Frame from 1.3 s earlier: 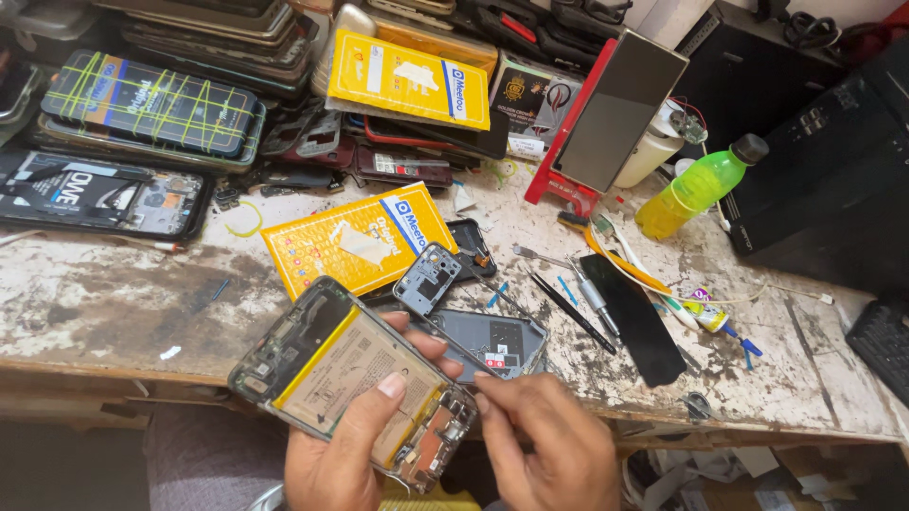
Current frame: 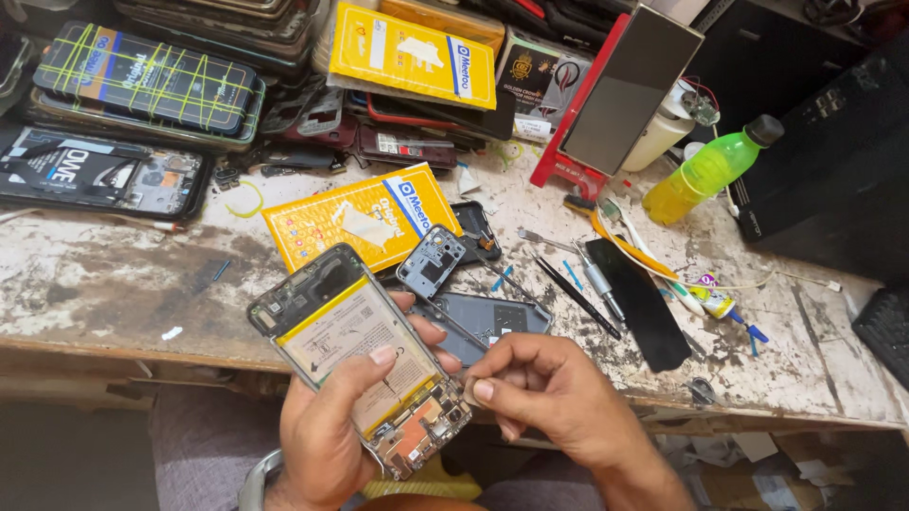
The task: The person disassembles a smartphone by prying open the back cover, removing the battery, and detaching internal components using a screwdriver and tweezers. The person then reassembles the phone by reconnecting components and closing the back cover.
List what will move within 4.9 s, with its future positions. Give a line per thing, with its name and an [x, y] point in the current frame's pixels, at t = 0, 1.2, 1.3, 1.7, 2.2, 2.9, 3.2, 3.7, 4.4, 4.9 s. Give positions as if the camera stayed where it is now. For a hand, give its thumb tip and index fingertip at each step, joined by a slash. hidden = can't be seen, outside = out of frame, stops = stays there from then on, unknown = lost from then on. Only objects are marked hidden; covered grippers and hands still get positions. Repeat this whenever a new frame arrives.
opened smartphone with exposed battery: [359, 362] [371, 366] [373, 366] [377, 368] [368, 363] [456, 380] [440, 409] stops
small thin prying pick: [469, 390] [467, 412] [468, 413] [468, 417] [491, 385] hidden hidden hidden [530, 350] [484, 365]
left hand: [377, 355]/[402, 299] [374, 352]/[412, 301] [374, 353]/[412, 302] [376, 352]/[413, 304] [368, 344]/[397, 300] [280, 385]/[425, 370] [445, 404]/[460, 357] [448, 407]/[444, 336] [444, 399]/[441, 351] [449, 402]/[433, 351]
right hand: [479, 387]/[472, 385] [481, 409]/[480, 404] [481, 409]/[480, 404] [481, 413]/[477, 408] [499, 380]/[493, 370] [547, 349]/[542, 346] [512, 365]/[498, 356] [507, 372]/[509, 343] [548, 355]/[534, 310] [495, 372]/[506, 368]

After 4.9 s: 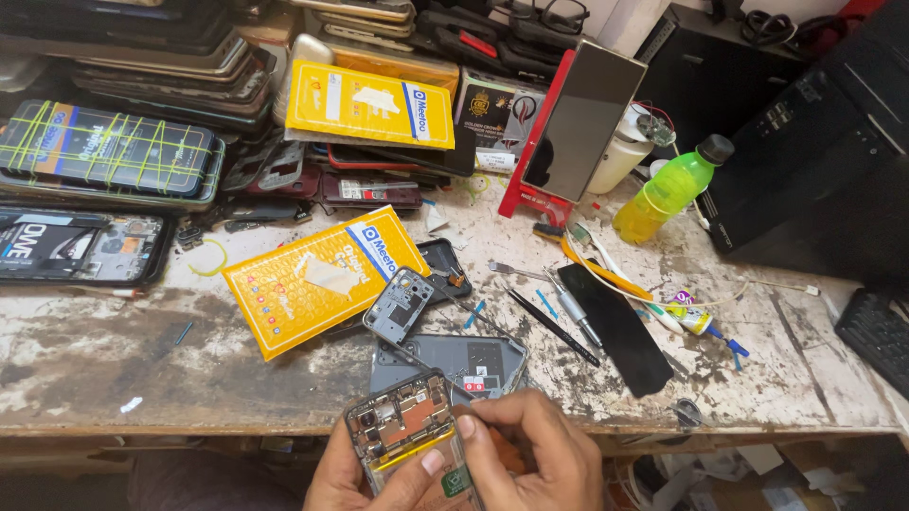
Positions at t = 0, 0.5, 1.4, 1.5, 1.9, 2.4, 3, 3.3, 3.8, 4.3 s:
opened smartphone with exposed battery: [420, 468] [422, 476] [429, 492] [429, 496] [427, 501] [415, 503] [420, 505] [417, 505] [412, 499] [417, 495]
small thin prying pick: [462, 413] [463, 411] [466, 419] [467, 421] [467, 430] [467, 432] [466, 432] [459, 428] [454, 421] [463, 417]
left hand: [431, 453]/[413, 400] [433, 458]/[415, 405] [435, 479]/[420, 427] [431, 484]/[417, 424] [434, 487]/[424, 410] [417, 486]/[371, 373] [421, 493]/[397, 416] [425, 490]/[401, 418] [414, 495]/[379, 386] [416, 496]/[382, 388]
right hand: [473, 420]/[484, 415] [470, 420]/[478, 416] [477, 419]/[483, 416] [477, 418]/[487, 416] [480, 425]/[483, 421] [476, 441]/[484, 428] [464, 454]/[472, 401] [463, 445]/[471, 415] [464, 435]/[472, 400] [468, 432]/[467, 400]

